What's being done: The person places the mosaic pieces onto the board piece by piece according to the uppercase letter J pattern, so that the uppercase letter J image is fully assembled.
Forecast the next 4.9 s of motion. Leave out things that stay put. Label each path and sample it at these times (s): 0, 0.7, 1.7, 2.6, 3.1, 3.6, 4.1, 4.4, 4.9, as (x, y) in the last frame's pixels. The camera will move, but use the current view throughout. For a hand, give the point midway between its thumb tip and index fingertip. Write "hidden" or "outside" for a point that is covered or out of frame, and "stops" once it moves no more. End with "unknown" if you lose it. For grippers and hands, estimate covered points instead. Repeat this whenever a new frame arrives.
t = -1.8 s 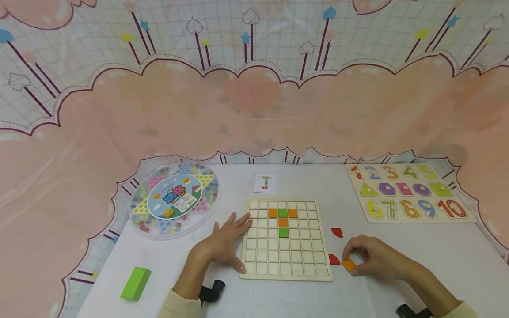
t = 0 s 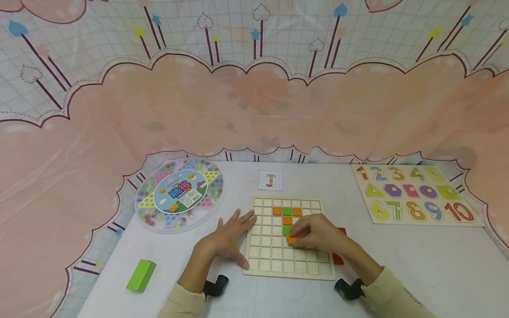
red quarter-circle tile: (342, 231) (342, 231) (342, 231) (341, 233) (343, 228) (326, 231) (302, 239) (289, 249) (287, 254)
right hand: (285, 241) (282, 245) (332, 230) (333, 235) (336, 232) (320, 232) (296, 238) (283, 250) (281, 256)

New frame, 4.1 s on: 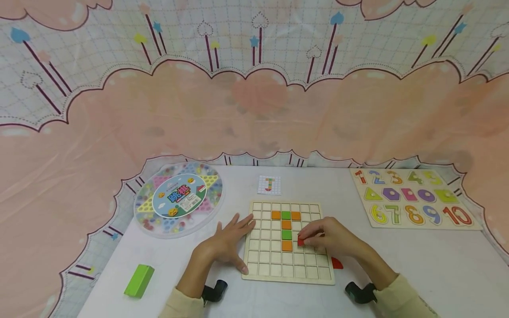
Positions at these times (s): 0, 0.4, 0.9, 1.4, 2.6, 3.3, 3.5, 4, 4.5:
red quarter-circle tile: (301, 242) (288, 253) (286, 258) stops
red quarter-circle tile: (337, 264) (337, 264) (337, 264) (337, 264) (337, 264) (335, 263) (336, 261) (339, 248) (313, 235)
right hand: (295, 242) (282, 253) (280, 260) (282, 259) (330, 253) (328, 261) (328, 261) (332, 243) (306, 237)

